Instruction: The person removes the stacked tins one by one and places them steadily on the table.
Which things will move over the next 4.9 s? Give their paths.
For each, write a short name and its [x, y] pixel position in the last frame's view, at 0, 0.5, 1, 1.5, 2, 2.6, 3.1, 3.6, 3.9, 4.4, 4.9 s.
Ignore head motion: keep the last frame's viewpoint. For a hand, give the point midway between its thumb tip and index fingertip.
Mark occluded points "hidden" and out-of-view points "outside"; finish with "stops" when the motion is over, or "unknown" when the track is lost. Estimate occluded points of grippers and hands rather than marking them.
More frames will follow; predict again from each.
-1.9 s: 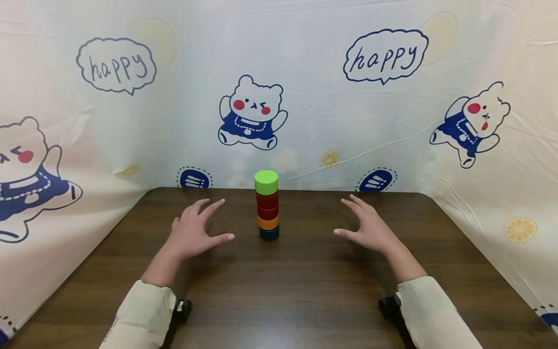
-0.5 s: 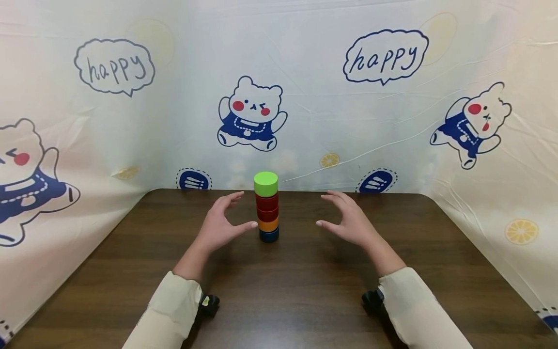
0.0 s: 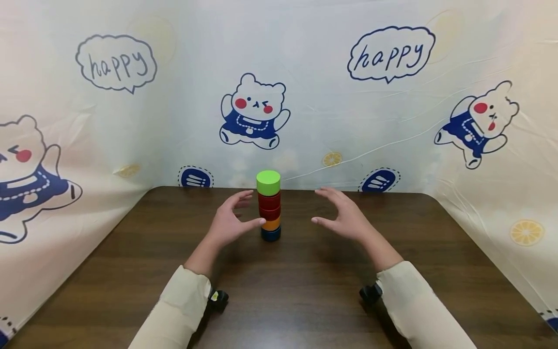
green round tin: [269, 182] [269, 182] [269, 182] [269, 182] [269, 182] [269, 181] [272, 181] [277, 180] [279, 181] [287, 183] [293, 186]
right hand: [306, 206] [297, 198] [286, 193] [275, 186] [266, 181] [261, 181] [265, 180] [269, 179] [272, 180] [279, 183] [288, 186]

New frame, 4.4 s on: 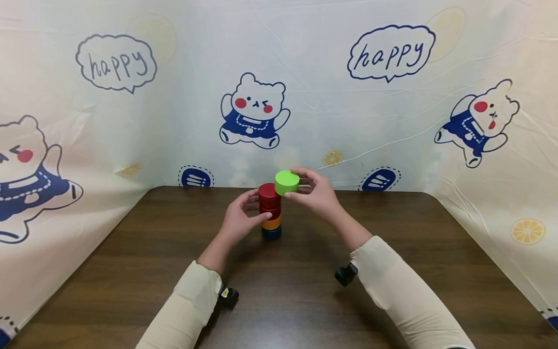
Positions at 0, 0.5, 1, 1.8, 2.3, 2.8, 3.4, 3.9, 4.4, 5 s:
green round tin: [287, 182] [293, 185] [296, 192] [301, 200] [303, 204] [305, 205] [309, 207] [312, 208] [315, 214] [315, 219]
right hand: [280, 182] [288, 185] [290, 192] [295, 201] [297, 205] [298, 207] [302, 208] [306, 209] [308, 214] [310, 220]

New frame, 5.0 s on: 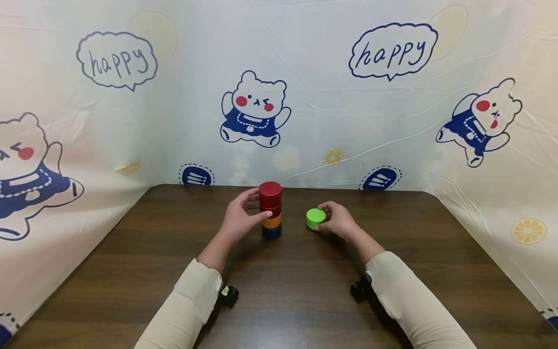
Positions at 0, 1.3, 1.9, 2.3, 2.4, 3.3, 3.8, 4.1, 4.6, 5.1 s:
right hand: [310, 219] [306, 211] [304, 203] [299, 200] [296, 199] [281, 196] [270, 194] stops

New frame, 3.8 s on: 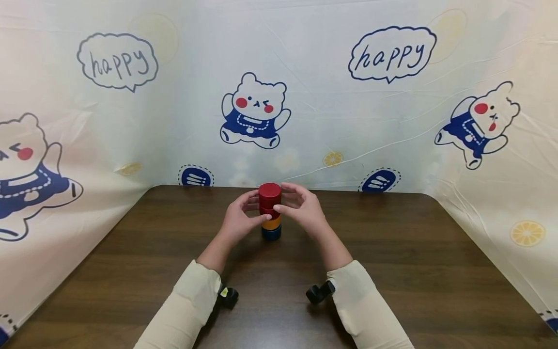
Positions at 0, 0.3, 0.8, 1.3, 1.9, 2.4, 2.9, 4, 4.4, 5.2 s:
red round tin: [269, 195] [270, 195] [270, 195] [274, 194] [279, 193] [289, 190] [296, 190] [314, 193] [326, 194] [339, 202]
right hand: [270, 195] [266, 195] [265, 194] [269, 195] [275, 193] [285, 190] [292, 189] [312, 192] [323, 193] [336, 201]

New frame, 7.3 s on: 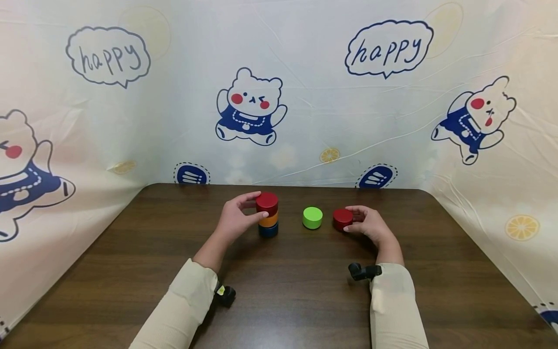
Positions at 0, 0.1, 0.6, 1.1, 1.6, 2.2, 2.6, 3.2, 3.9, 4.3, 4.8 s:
right hand: [338, 219] [338, 219] [337, 218] [336, 213] [332, 205] [321, 199] [312, 200] [302, 199] [291, 203] [284, 204] [274, 205]

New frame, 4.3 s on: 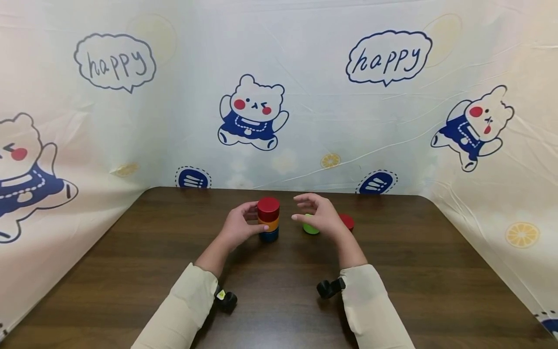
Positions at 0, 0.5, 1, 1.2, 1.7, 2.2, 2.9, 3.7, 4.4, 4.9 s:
red round tin: [268, 208] [268, 208] [268, 208] [268, 208] [268, 208] [271, 209] [275, 210] [283, 211] [291, 211] [299, 212]
right hand: [285, 208] [275, 209] [268, 208] [265, 208] [262, 208] [266, 208] [270, 209] [279, 210] [287, 210] [295, 212]

